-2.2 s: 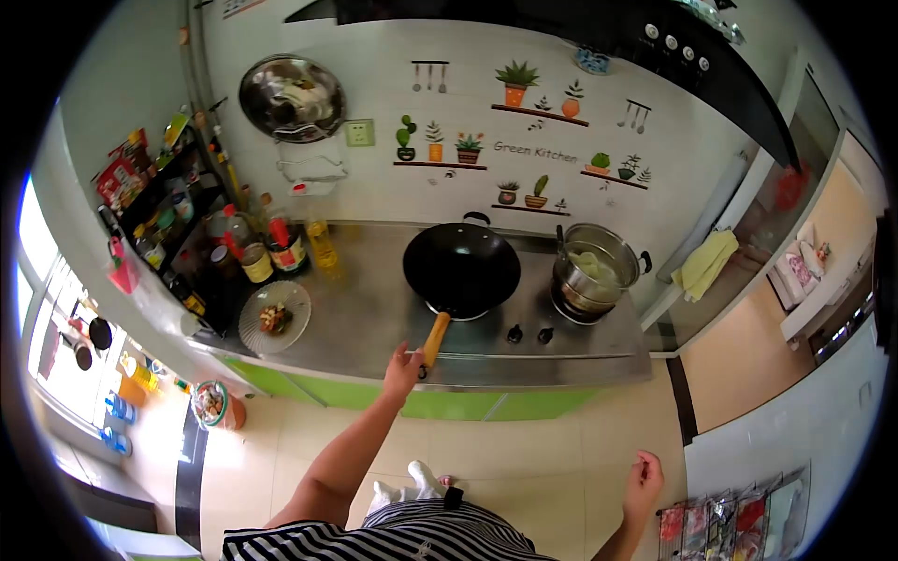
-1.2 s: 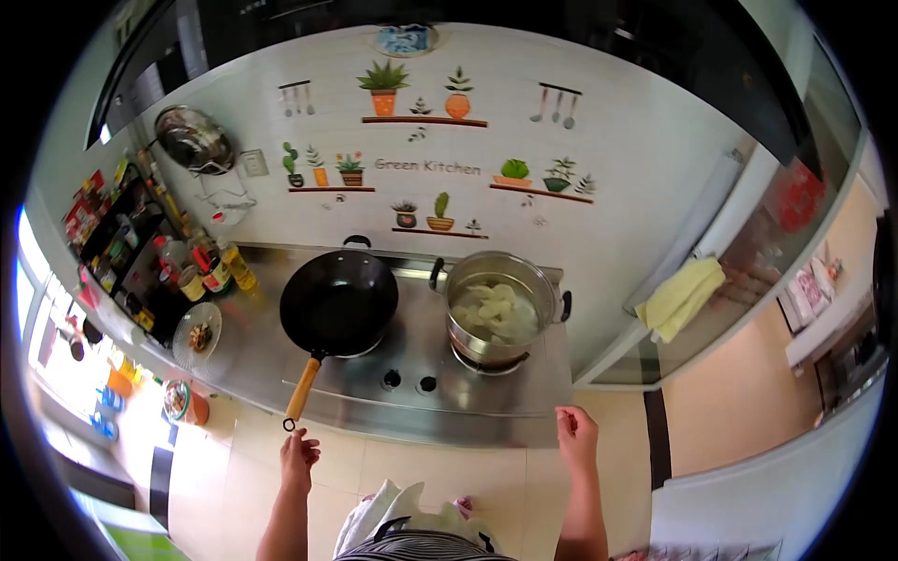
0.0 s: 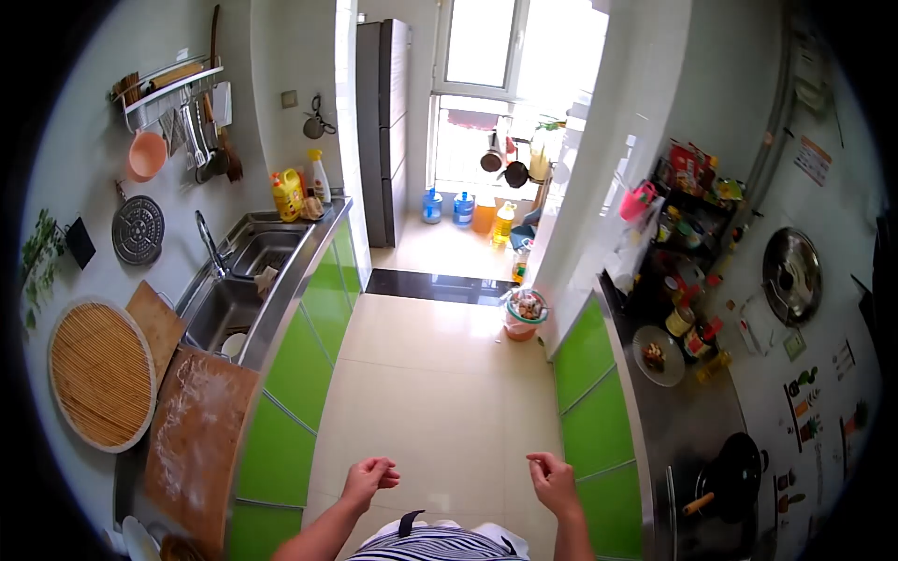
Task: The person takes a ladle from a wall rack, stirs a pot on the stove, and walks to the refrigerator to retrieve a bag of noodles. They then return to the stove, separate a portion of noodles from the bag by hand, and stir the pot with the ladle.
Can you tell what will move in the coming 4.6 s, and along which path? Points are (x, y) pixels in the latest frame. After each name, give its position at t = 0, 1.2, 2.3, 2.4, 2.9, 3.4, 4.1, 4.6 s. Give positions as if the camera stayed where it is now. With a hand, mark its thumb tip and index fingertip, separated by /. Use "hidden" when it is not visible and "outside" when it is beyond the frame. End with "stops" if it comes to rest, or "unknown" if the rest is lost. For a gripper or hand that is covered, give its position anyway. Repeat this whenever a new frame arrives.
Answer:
large steel ladle with patterned handle: (196, 140) (196, 140) (196, 140) (196, 140) (195, 135) (216, 129) (209, 159) (212, 134)
left hand: (384, 459)/(392, 467) (244, 310)/(239, 311) (214, 286)/(216, 283) (214, 288)/(217, 285) (213, 300)/(214, 297) (227, 293)/(227, 289) (264, 344)/(265, 342) (248, 334)/(248, 331)
right hand: (534, 463)/(531, 460) (277, 276)/(270, 276) (215, 116)/(215, 108) (210, 109)/(210, 102) (192, 117)/(197, 114) (208, 102)/(209, 102) (202, 146)/(201, 140) (201, 108)/(207, 97)

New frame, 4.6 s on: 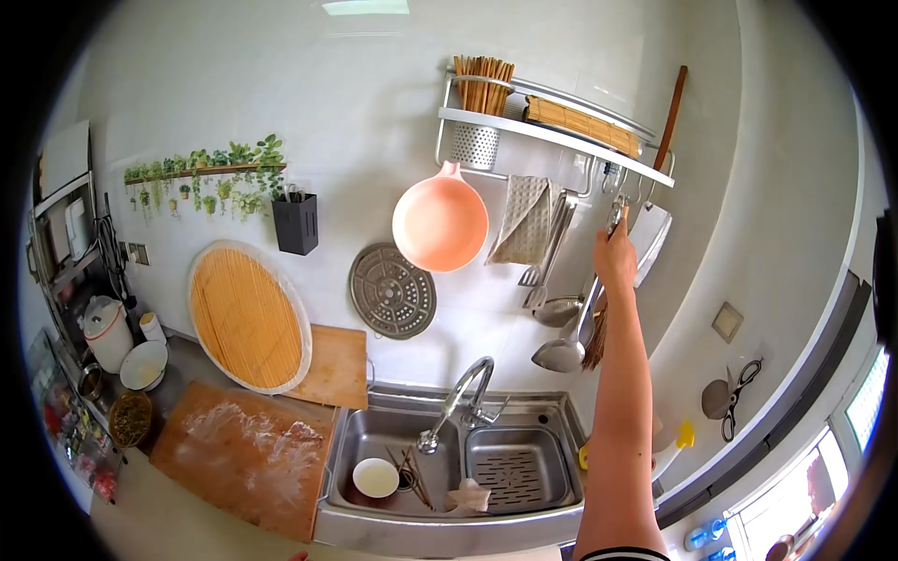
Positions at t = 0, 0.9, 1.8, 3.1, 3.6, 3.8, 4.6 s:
large steel ladle with patterned handle: (592, 292) (539, 247) hidden hidden hidden hidden hidden
slim steel soup ladle: hidden (401, 225) (401, 225) (391, 261) (322, 277) (289, 297) (250, 356)
round perforated steel steamer plate: (393, 290) (393, 290) (376, 281) (401, 315) (378, 292) (363, 271) (367, 277)
left hand: (296, 558)/(304, 555) (327, 461)/(336, 457) (315, 406)/(322, 406) (401, 261)/(402, 265) (333, 301)/(336, 298) (299, 327)/(301, 322) (269, 390)/(269, 387)
right hand: (603, 231)/(625, 219) (472, 303)/(473, 295) (397, 232)/(403, 235) (438, 275)/(437, 276) (413, 251)/(413, 250) (406, 230)/(407, 230) (405, 250)/(412, 240)

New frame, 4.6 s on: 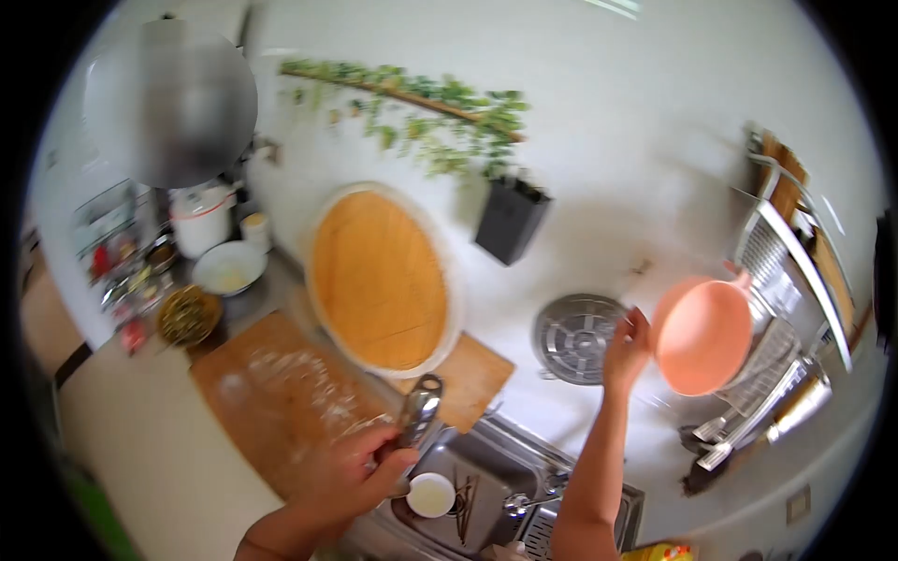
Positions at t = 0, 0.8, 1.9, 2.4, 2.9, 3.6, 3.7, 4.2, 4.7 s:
round perforated steel steamer plate: (579, 339) outside hidden hidden hidden hidden hidden hidden hidden
left hand: (411, 457)/(409, 444) (149, 560)/(150, 555) unknown
right hand: (625, 320)/(635, 310) outside/(144, 555) unknown

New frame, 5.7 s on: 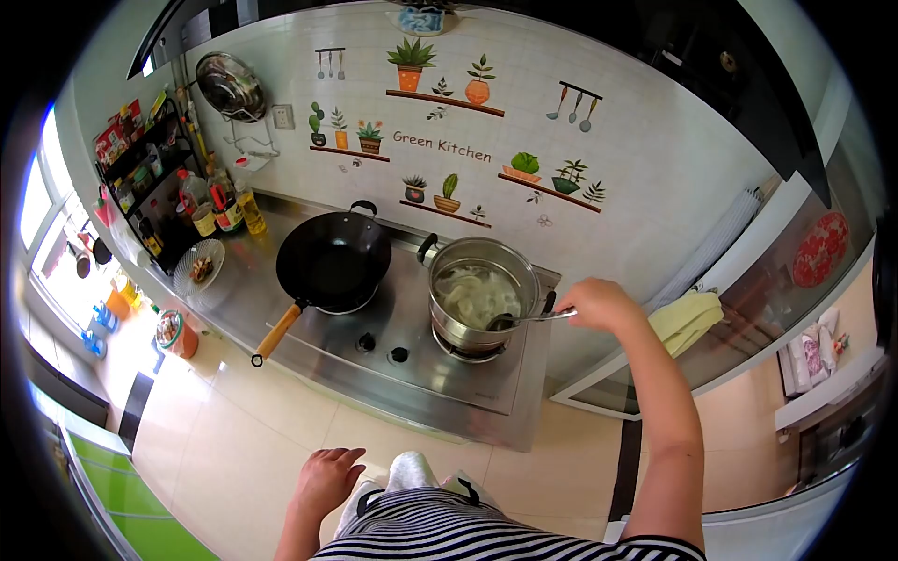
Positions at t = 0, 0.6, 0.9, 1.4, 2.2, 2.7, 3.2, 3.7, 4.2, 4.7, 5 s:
slim steel soup ladle: (536, 318) (487, 313) (515, 289) (527, 321) (513, 293) (541, 313) (526, 320) (479, 313) (529, 281) (536, 316) (520, 326)
right hand: (575, 320)/(563, 310) (511, 338)/(505, 323) (542, 322)/(537, 306) (561, 325)/(550, 314) (537, 326)/(535, 309) (579, 336)/(578, 320) (562, 325)/(556, 314) (505, 343)/(499, 330) (559, 311)/(557, 292) (578, 328)/(572, 317) (551, 338)/(547, 327)

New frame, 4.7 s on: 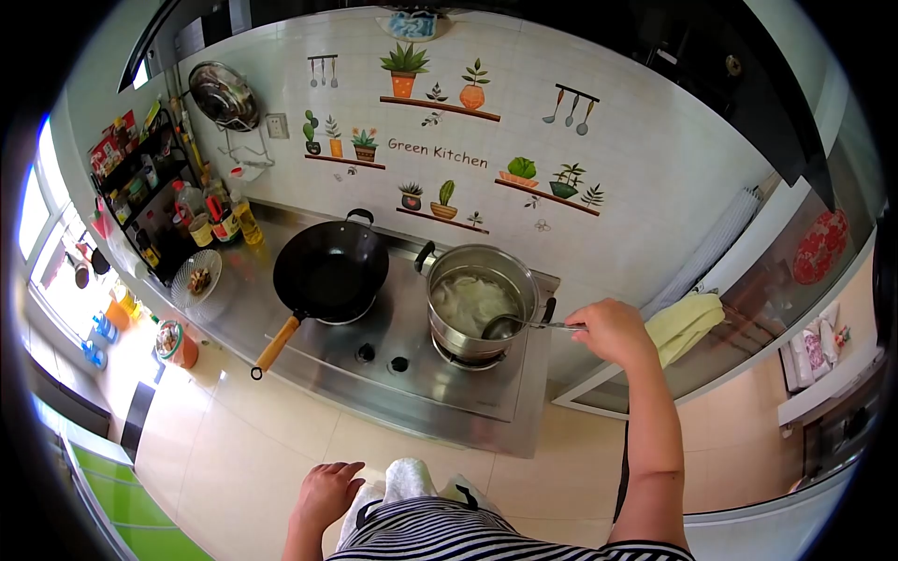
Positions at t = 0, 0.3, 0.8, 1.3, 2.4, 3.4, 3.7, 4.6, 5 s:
slim steel soup ladle: (536, 325) (519, 336) (498, 333) (513, 305) (477, 324) (588, 326) (567, 375) (537, 383) (514, 388)
left hand: (363, 482)/(362, 468) (363, 485)/(361, 470) (366, 485)/(364, 470) (363, 489)/(361, 475) (361, 490)/(359, 475) (387, 487)/(387, 472) (393, 489)/(393, 474) (413, 490)/(411, 475) (367, 512)/(363, 508)
right hand: (579, 336)/(573, 325) (552, 347)/(547, 335) (530, 355)/(520, 343) (539, 335)/(536, 317) (498, 351)/(496, 337) (583, 383)/(571, 387) (563, 407)/(549, 414) (515, 432)/(535, 419) (504, 414)/(513, 405)

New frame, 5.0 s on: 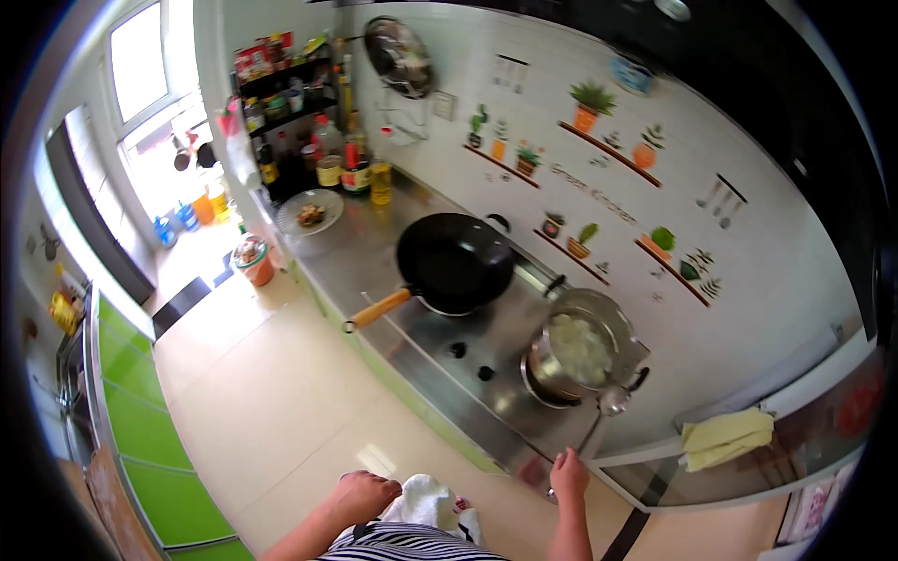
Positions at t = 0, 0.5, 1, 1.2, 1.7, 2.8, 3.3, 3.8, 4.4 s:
slim steel soup ladle: (589, 436) (496, 448) hidden hidden hidden hidden hidden hidden hidden
glossy upper refrigerator door: (88, 182) (88, 182) (88, 182) (88, 182) (88, 182) (88, 182) (88, 182) (77, 149) (77, 148)
left hand: (401, 496)/(397, 491) (225, 436)/(228, 436) (168, 378)/(171, 377) (139, 336)/(143, 333) (124, 295)/(126, 296) (106, 201)/(101, 198) (93, 197)/(86, 201) (91, 187)/(85, 190) (96, 186)/(89, 187)
right hand: (558, 456)/(568, 451) (327, 403)/(333, 408) (237, 313)/(243, 319) (184, 277)/(190, 279) (150, 244)/(156, 244) (131, 177)/(133, 177) (120, 172)/(122, 172) (82, 184)/(83, 168) (86, 188)/(86, 171)

